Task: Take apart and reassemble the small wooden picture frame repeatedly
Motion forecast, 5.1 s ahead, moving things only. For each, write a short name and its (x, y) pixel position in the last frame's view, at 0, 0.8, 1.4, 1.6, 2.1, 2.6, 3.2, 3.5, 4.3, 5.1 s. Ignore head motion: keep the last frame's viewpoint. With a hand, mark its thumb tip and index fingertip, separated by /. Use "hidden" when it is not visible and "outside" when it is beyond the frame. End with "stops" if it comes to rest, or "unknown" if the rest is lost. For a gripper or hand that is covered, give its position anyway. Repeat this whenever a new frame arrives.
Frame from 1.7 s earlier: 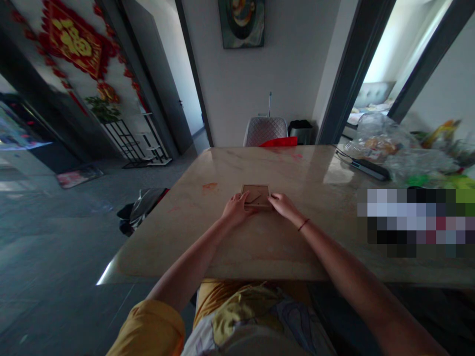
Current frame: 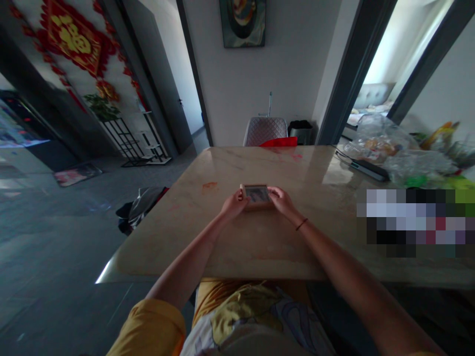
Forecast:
left hand: (250, 198)/(248, 192) (238, 182)/(234, 204) (259, 208)/(247, 191) (259, 208)/(248, 191) (258, 211)/(248, 191) (257, 210)/(254, 186) (256, 212)/(244, 179) (255, 213)/(239, 178) unknown
right hand: (268, 194)/(265, 188) (287, 177)/(288, 200) (268, 195)/(269, 201) (270, 194)/(269, 191) (272, 192)/(276, 186) (266, 194)/(272, 186) (267, 198)/(269, 188) (267, 198)/(269, 189) (268, 198)/(270, 188) (272, 198)/(272, 187)

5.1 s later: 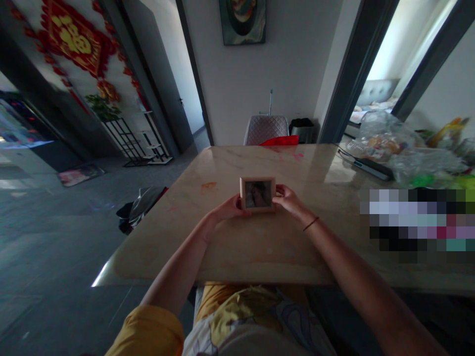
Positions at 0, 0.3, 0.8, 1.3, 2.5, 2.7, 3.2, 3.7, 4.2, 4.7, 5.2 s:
left hand: (252, 217)/(253, 197) (252, 217)/(253, 201) (252, 217)/(254, 200) (251, 218)/(252, 199) (253, 216)/(253, 199) (253, 216)/(253, 199) (254, 209)/(252, 196) (259, 201)/(250, 184) (263, 206)/(245, 180) (249, 194)/(263, 197) (249, 193)/(258, 194)
right hand: (272, 199)/(272, 188) (271, 200)/(272, 190) (271, 199)/(273, 191) (269, 202)/(268, 197) unknown

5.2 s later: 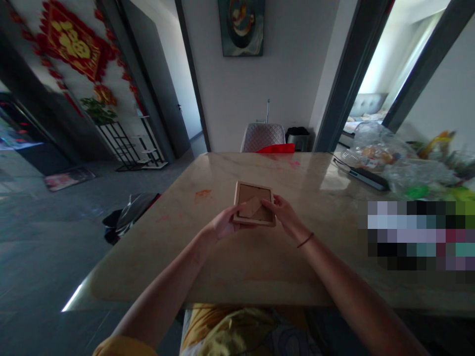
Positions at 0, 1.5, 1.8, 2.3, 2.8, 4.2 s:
small wooden picture frame: (255, 205) (258, 216) (257, 216) (252, 206) (253, 203) (250, 202)
brown backing board with stand: (255, 204) (258, 215) (257, 215) (252, 205) stops
left hand: (245, 203)/(254, 204) (256, 213)/(254, 212) (255, 214)/(253, 213) (251, 206)/(248, 205) (253, 207)/(247, 200) (244, 198)/(245, 199)

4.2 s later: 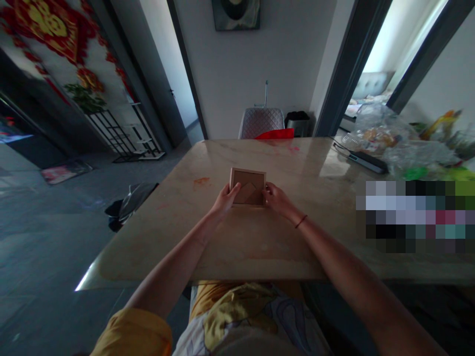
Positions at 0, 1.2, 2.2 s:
small wooden picture frame: (247, 188) (249, 199) (247, 192)
right hand: (262, 190)/(260, 188) (245, 204)/(243, 186) (248, 201)/(242, 185)

